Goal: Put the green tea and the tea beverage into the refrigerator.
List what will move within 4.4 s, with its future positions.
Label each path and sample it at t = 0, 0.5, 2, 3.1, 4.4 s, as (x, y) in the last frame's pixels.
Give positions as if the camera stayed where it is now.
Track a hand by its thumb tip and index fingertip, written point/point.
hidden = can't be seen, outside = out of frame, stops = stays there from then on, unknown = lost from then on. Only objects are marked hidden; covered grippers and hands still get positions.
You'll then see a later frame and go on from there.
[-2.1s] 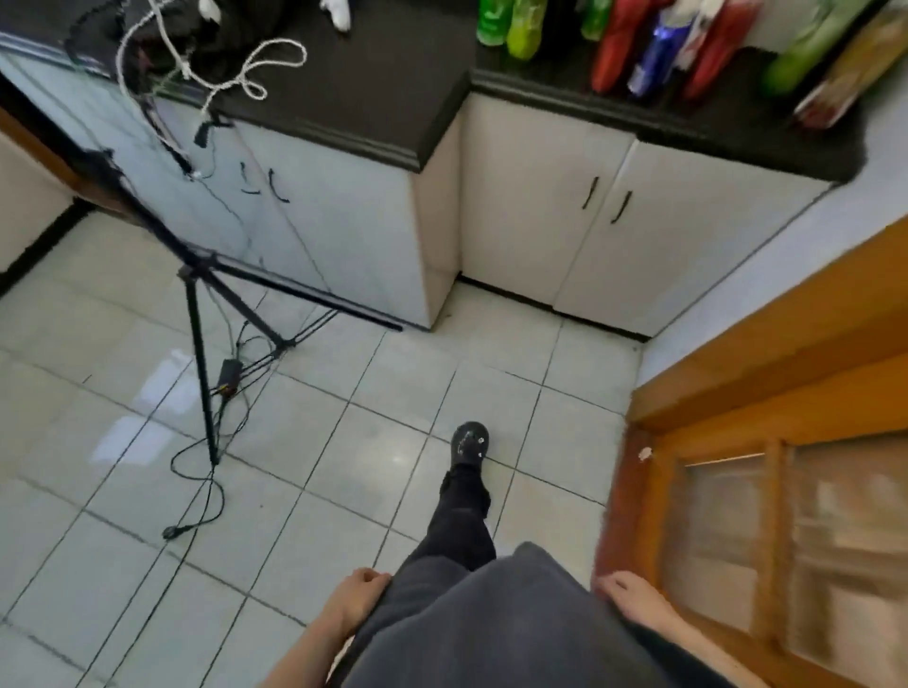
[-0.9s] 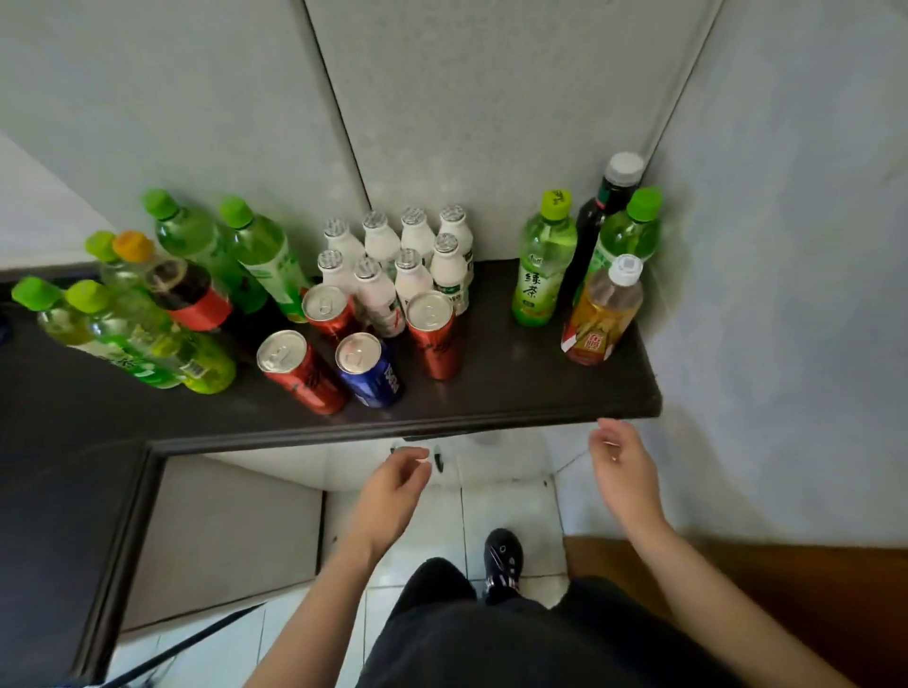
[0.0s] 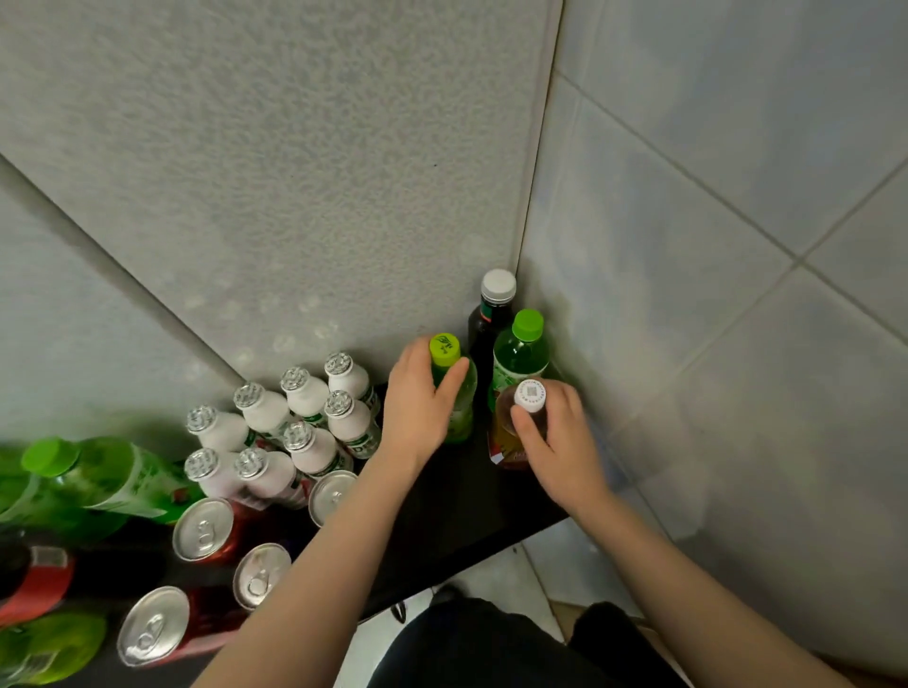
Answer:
green tea bottle with lime cap: (455, 394) (455, 405) outside hidden hidden
amber drink bottle with yellow label: (515, 426) (519, 432) outside hidden hidden

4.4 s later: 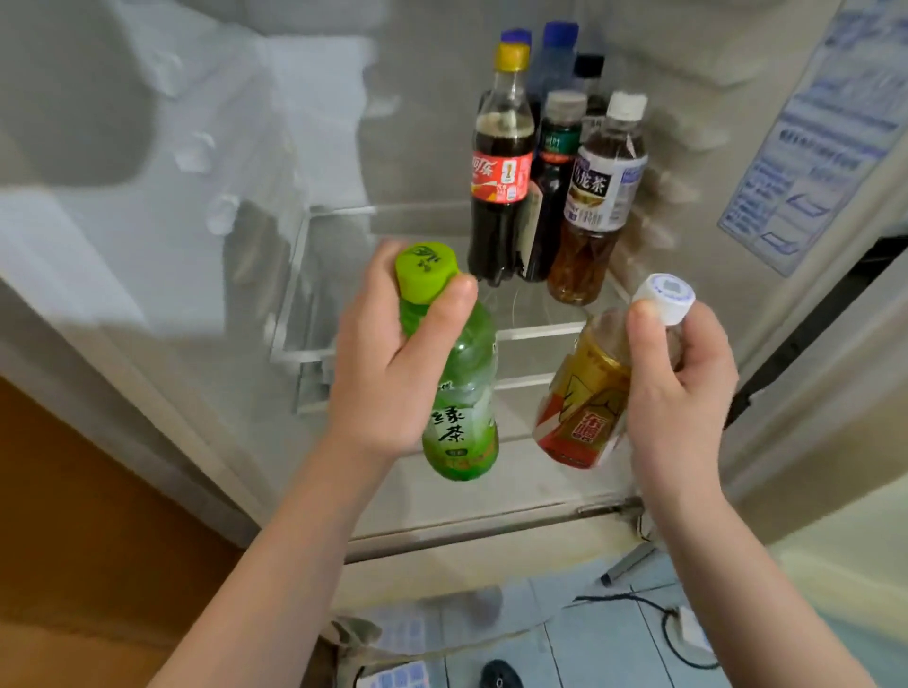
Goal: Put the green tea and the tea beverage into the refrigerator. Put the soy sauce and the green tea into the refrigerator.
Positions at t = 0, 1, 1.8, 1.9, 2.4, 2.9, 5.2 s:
green tea bottle with lime cap: (453, 372) (463, 222) (458, 213) (459, 212) (457, 204) hidden hidden
amber drink bottle with yellow label: (603, 380) (542, 245) (524, 238) (524, 237) (523, 227) hidden hidden
left hand: (464, 268)/(455, 279) (481, 226)/(424, 161) (461, 278)/(451, 249) (465, 277)/(451, 249) (506, 506)/(519, 488) outside unknown
right hand: (644, 305)/(637, 320) (516, 268)/(585, 200) (503, 294)/(554, 246) (506, 297)/(556, 248) (608, 535)/(595, 520) outside unknown

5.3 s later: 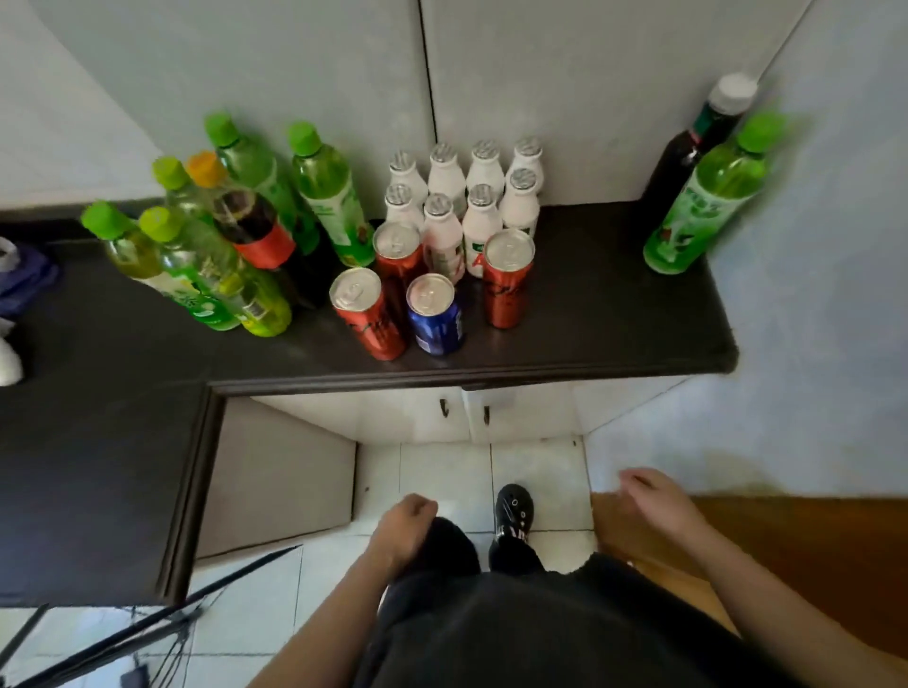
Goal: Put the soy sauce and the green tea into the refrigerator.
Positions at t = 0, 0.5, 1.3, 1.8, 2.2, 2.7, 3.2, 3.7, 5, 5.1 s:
dark soy sauce bottle: (684, 163) (684, 163) (685, 168) (680, 169) (679, 141) (649, 242) outside outside hidden hidden
green bottle with green cap and white-green label: (708, 199) (708, 199) (712, 209) (714, 215) (743, 243) (776, 258) (554, 537) outside hidden hidden
left hand: (432, 506)/(432, 518) (641, 194)/(671, 194) (706, 123)/(723, 92) (705, 122)/(704, 87) (732, 56)/(713, 1) (664, 94)/(627, 59) (309, 682)/(297, 651) unknown
right hand: (619, 473)/(610, 478) (725, 278)/(723, 267) (746, 179)/(777, 142) (739, 187)/(762, 174) (813, 170)/(817, 159) outside/(885, 130) (530, 446)/(503, 450) outside unknown

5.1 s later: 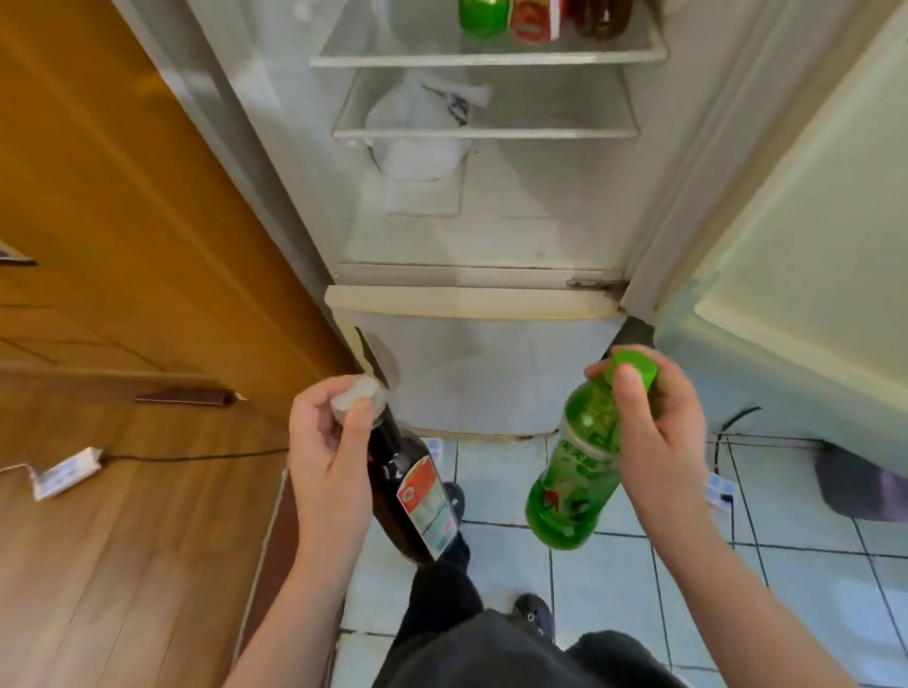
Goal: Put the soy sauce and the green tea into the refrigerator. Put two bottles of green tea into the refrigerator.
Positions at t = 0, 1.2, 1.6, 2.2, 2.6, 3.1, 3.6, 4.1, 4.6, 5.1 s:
dark soy sauce bottle: (404, 479) outside outside outside outside outside outside hidden hidden hidden
green bottle with green cap and white-green label: (583, 457) outside outside outside outside outside outside hidden hidden hidden
left hand: (363, 402)/(354, 380) outside outside outside outside outside (465, 61)/(472, 38) (437, 426)/(424, 436) (489, 508)/(479, 516) outside
right hand: (619, 369)/(597, 364) outside outside outside outside outside (555, 164)/(572, 131) (547, 566)/(547, 572) outside outside

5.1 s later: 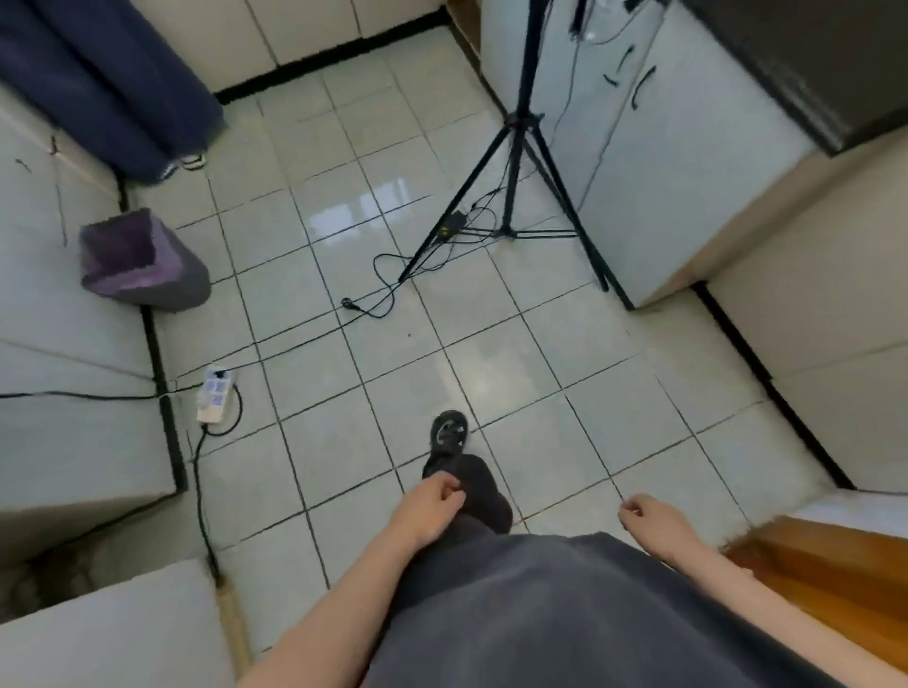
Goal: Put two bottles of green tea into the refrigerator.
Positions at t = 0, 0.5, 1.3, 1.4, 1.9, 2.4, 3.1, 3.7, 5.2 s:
left hand: (460, 495)/(458, 488) (603, 320)/(586, 331) outside outside outside outside outside outside outside
right hand: (623, 514)/(620, 521) (813, 469)/(794, 477) outside outside outside outside outside outside outside

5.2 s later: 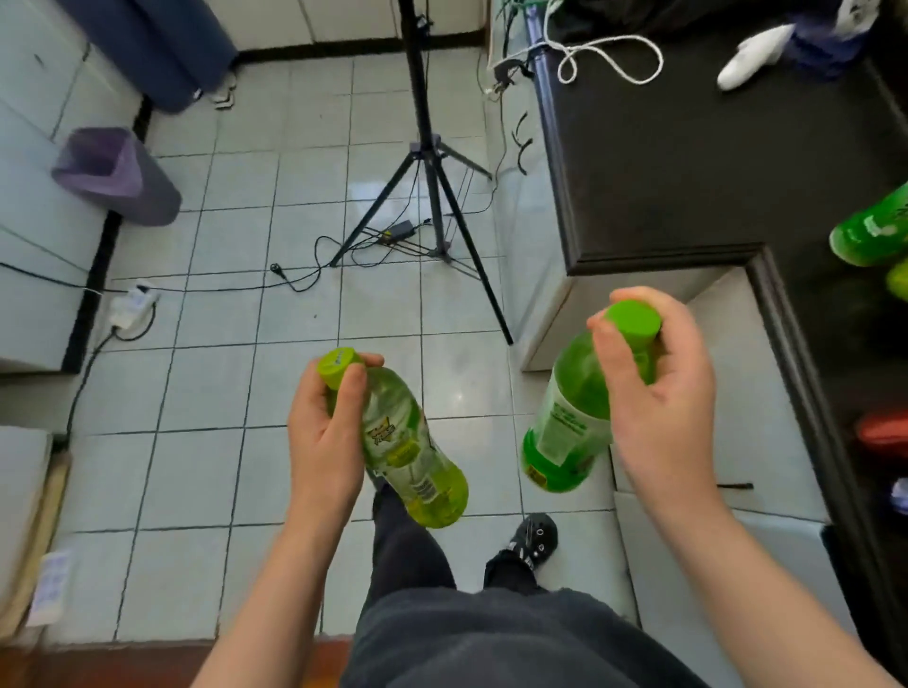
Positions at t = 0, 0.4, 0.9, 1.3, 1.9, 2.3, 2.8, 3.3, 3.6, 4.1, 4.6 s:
yellow-green tea bottle with lime cap: (402, 443) (76, 440) outside outside outside hidden hidden hidden hidden hidden hidden
green bottle with green cap and white-green label: (585, 404) (232, 366) outside outside outside outside outside outside outside outside outside
left hand: (355, 362)/(380, 360) outside/(35, 376) outside outside outside outside unknown
right hand: (594, 324)/(604, 302) (145, 292)/(143, 274) outside outside outside outside unknown

